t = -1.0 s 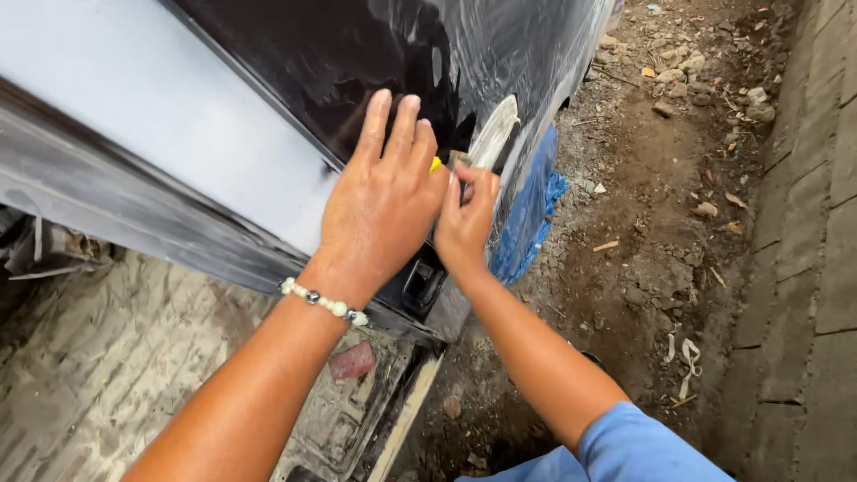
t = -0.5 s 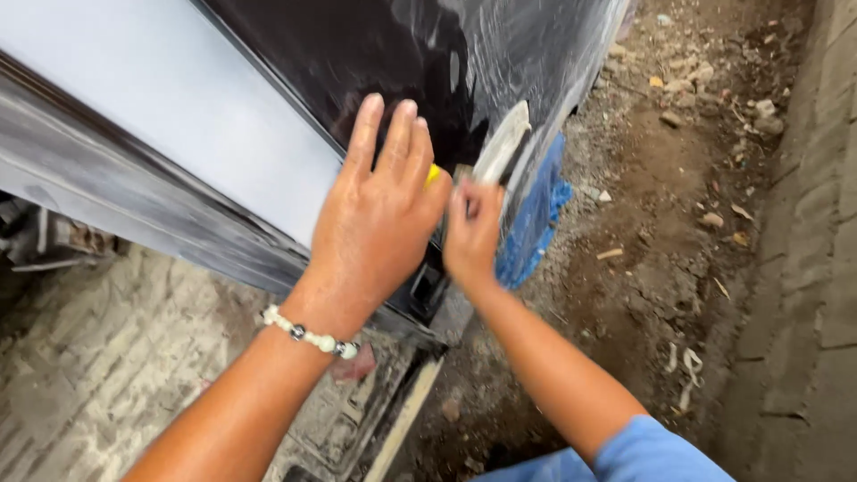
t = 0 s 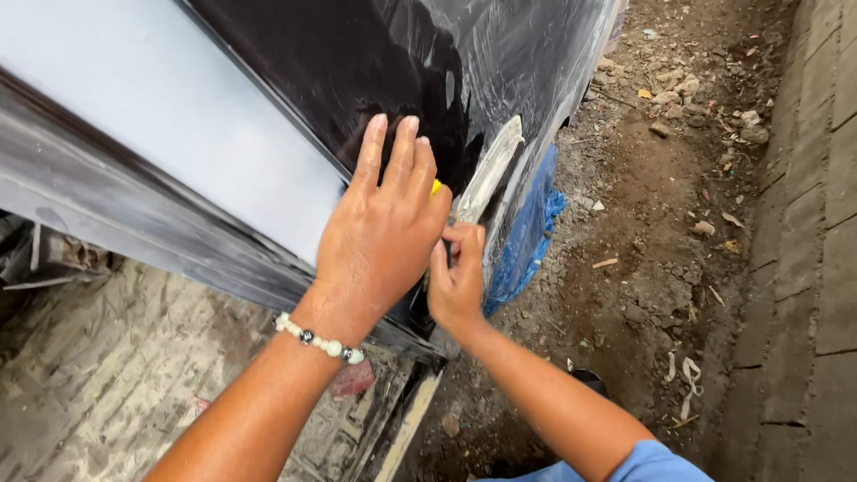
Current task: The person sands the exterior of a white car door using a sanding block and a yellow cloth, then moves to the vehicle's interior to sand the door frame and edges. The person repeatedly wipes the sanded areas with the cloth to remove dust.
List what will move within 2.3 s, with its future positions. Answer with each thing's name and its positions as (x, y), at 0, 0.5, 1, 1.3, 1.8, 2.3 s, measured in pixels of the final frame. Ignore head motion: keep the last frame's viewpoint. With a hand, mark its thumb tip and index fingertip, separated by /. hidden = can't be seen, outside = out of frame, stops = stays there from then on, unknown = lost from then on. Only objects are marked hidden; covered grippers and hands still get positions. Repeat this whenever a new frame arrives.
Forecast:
small gray sanding block: (453, 228) (464, 209) (469, 183) (478, 181) (454, 229) (468, 265)
yellow cloth: (435, 187) (439, 184) (441, 185) (443, 187) (445, 184) (472, 237)
left hand: (427, 203)/(413, 186) (432, 203)/(421, 179) (435, 208)/(421, 188) (435, 207)/(420, 188) (439, 209)/(425, 192) (466, 251)/(460, 222)
right hand: (443, 222)/(448, 220) (458, 209)/(462, 205) (457, 213)/(463, 211) (460, 206)/(465, 202) (438, 242)/(442, 231) (460, 266)/(462, 259)

